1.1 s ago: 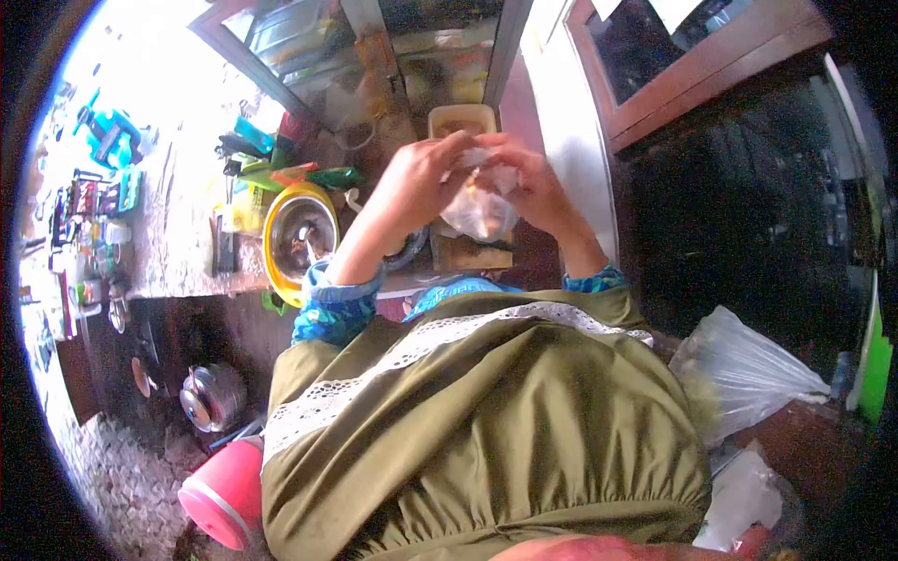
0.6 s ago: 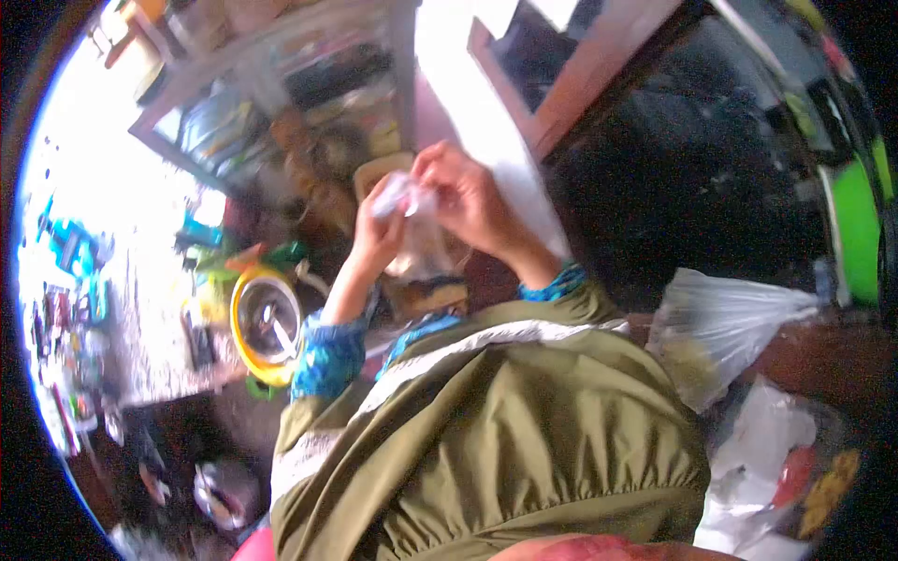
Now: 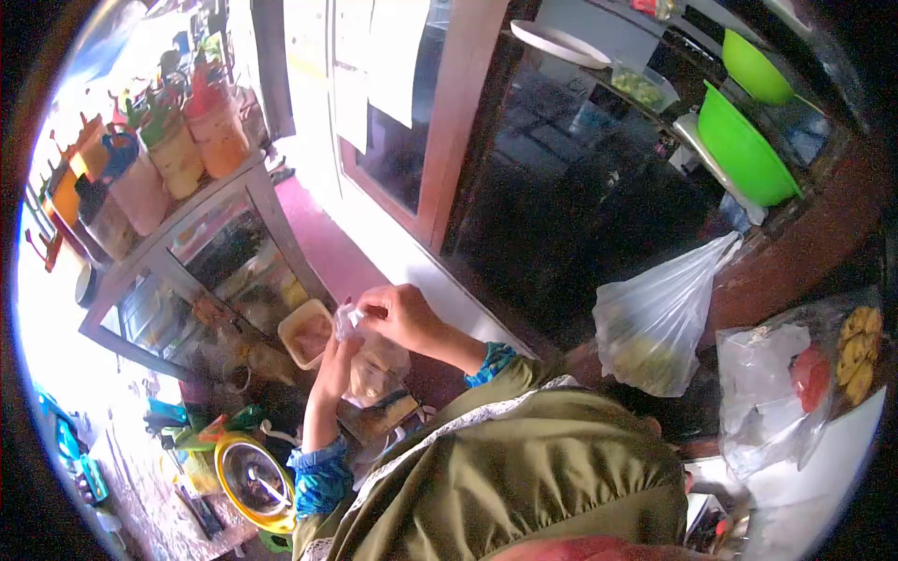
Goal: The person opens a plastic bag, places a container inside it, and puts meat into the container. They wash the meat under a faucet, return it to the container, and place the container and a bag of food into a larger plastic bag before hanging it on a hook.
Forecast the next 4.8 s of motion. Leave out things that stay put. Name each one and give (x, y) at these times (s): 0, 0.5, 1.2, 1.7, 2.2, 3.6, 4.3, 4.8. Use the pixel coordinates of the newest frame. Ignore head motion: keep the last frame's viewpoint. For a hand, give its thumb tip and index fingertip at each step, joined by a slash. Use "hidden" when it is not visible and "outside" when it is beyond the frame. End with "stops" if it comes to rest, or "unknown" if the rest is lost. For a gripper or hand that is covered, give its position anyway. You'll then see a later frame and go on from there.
small clear plastic bag of food: (373, 365) (379, 379) (374, 332) (342, 364) (329, 364) (435, 339) (774, 219) (826, 146)
left hand: (361, 336)/(360, 318) (380, 339)/(380, 344) (369, 320)/(373, 284) (335, 319)/(348, 296) (307, 296)/(301, 286) (416, 295)/(415, 303) (492, 374)/(504, 356) (398, 362)/(408, 344)
right hand: (361, 318)/(365, 310) (380, 334)/(373, 327) (385, 341)/(385, 281) (343, 318)/(333, 277) (323, 282)/(314, 284) (426, 322)/(430, 265) (800, 252)/(803, 241) (850, 131)/(856, 135)

